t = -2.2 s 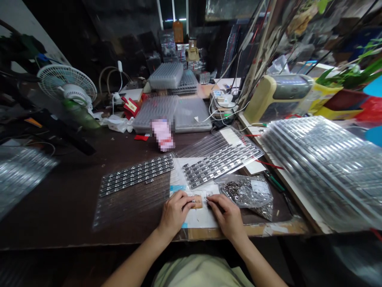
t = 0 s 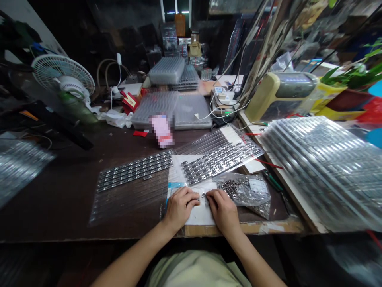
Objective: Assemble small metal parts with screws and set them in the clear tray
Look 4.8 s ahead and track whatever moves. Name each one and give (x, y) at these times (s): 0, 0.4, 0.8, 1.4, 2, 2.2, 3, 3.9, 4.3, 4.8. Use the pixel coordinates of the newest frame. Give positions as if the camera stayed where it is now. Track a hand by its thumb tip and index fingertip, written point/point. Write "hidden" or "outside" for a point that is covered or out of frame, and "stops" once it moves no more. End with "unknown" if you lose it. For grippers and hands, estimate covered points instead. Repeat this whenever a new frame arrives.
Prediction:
small metal part: (198, 199) (172, 175) hidden hidden hidden hidden hidden hidden hidden hidden
small metal part: hidden hidden hidden hidden hidden hidden (175, 178) (192, 198) (191, 198) (184, 191)
left hand: (198, 199)/(201, 197) (174, 179)/(176, 177) (155, 163)/(150, 154) (171, 127)/(149, 119) (171, 126)/(149, 118) (174, 136)/(162, 128) (175, 174)/(177, 171) (190, 199)/(194, 195) (187, 196)/(191, 194) (183, 191)/(186, 189)
right hand: (209, 196)/(206, 196) (203, 198)/(201, 197) (190, 197)/(188, 197) (192, 198)/(189, 197) (191, 199)/(189, 198) (199, 197)/(196, 191) (205, 193)/(204, 195) (207, 194)/(203, 193) (196, 197)/(196, 197) (202, 197)/(202, 195)

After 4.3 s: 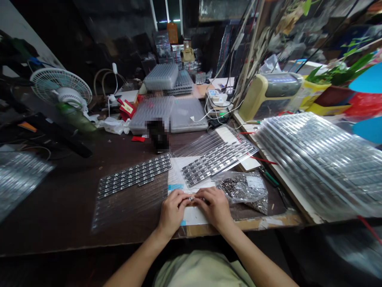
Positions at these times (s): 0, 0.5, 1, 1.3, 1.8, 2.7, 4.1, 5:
small metal part: (191, 199) (184, 193) (198, 199) (199, 199) (161, 173) hidden hidden hidden
small metal part: hidden hidden hidden hidden hidden (172, 185) (188, 195) (198, 197)
left hand: (186, 197)/(191, 195) (182, 192)/(186, 190) (197, 200)/(200, 197) (198, 200)/(201, 198) (162, 174)/(163, 174) (172, 181)/(176, 178) (185, 195)/(188, 194) (196, 197)/(198, 196)
right hand: (196, 197)/(196, 198) (201, 197)/(201, 195) (202, 197)/(202, 197) (202, 197)/(201, 197) (199, 199)/(197, 199) (193, 198)/(189, 195) (195, 198)/(195, 199) (215, 199)/(213, 197)

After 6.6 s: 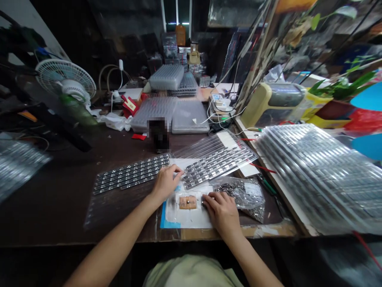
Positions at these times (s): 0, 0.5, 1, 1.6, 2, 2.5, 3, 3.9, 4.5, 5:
clear plastic bag of screws: (242, 197) (242, 197) (242, 197) (242, 197) (242, 197) (242, 197) (242, 197) (242, 197) (240, 197) (231, 204)
small metal part: hidden (184, 200) (189, 201) (182, 193) (190, 197) (195, 201) hidden hidden hidden hidden
left hand: (182, 173)/(183, 172) (183, 200)/(185, 197) (188, 202)/(191, 200) (181, 193)/(183, 192) (188, 198)/(191, 195) (195, 203)/(197, 200) (178, 182)/(179, 181) (186, 164)/(186, 165) (174, 196)/(177, 196) (177, 203)/(181, 207)
right hand: (205, 200)/(203, 197) (206, 201)/(204, 204) (204, 200)/(199, 198) (187, 202)/(184, 199) (203, 200)/(201, 196) (206, 201)/(205, 202) (207, 202)/(202, 198) (221, 196)/(217, 190) (225, 202)/(226, 202) (213, 215)/(213, 219)

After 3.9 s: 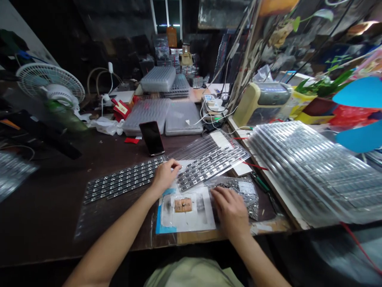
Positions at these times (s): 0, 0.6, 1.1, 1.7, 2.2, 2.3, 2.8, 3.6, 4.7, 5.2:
clear plastic bag of screws: (238, 196) (234, 196) (225, 203) (222, 204) (217, 202) (216, 202) (218, 201) (218, 215) (223, 205) (221, 205)
left hand: (179, 166)/(180, 167) (168, 200)/(171, 199) (172, 206)/(175, 210) (202, 191)/(200, 195) (200, 193)/(198, 195) (200, 193)/(198, 195) (203, 190)/(201, 194) (205, 189)/(204, 193) (195, 221)/(197, 216) (200, 212)/(200, 214)
right hand: (215, 196)/(210, 191) (219, 202)/(220, 202) (207, 216)/(208, 220) (209, 187)/(210, 190) (211, 217)/(211, 207) (215, 213)/(217, 211) (208, 212)/(210, 217) (213, 192)/(214, 196) (197, 202)/(197, 201) (207, 200)/(205, 197)

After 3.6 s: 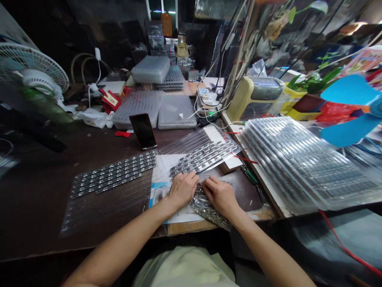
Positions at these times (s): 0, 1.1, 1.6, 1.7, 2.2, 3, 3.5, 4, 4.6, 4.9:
clear plastic bag of screws: (209, 206) (211, 195) (211, 195) (209, 198) (226, 200) (209, 194) (209, 192) (208, 193) stops
left hand: (196, 182)/(196, 185) (186, 212)/(188, 207) (190, 204)/(191, 205) (191, 204)/(192, 206) (204, 200)/(210, 204) (193, 212)/(191, 208) (188, 207)/(186, 205) (157, 199)/(165, 194) (162, 200)/(165, 197) (164, 196)/(167, 195)
right hand: (204, 184)/(205, 188) (189, 194)/(188, 193) (198, 192)/(197, 189) (199, 184)/(201, 178) (224, 170)/(223, 171) (195, 191)/(195, 191) (188, 194)/(189, 190) (189, 193)/(191, 196) (191, 191)/(188, 190) (191, 188)/(187, 188)

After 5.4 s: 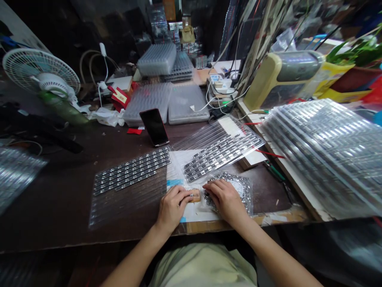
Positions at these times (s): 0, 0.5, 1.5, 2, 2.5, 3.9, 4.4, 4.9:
small metal part: (192, 195) (181, 188) (200, 194) (163, 167) hidden hidden hidden hidden
small metal part: hidden hidden hidden hidden hidden (192, 195) (184, 189) (188, 189)
left hand: (190, 195)/(193, 192) (180, 187)/(182, 186) (199, 197)/(201, 195) (167, 167)/(166, 166) (187, 163)/(186, 165) (190, 196)/(193, 192) (185, 189)/(188, 188) (185, 189)/(188, 187)
right hand: (208, 189)/(204, 189) (190, 195)/(188, 195) (206, 193)/(206, 194) (207, 190)/(205, 190) (204, 190)/(204, 191) (211, 188)/(208, 189) (195, 191)/(196, 193) (200, 193)/(198, 186)

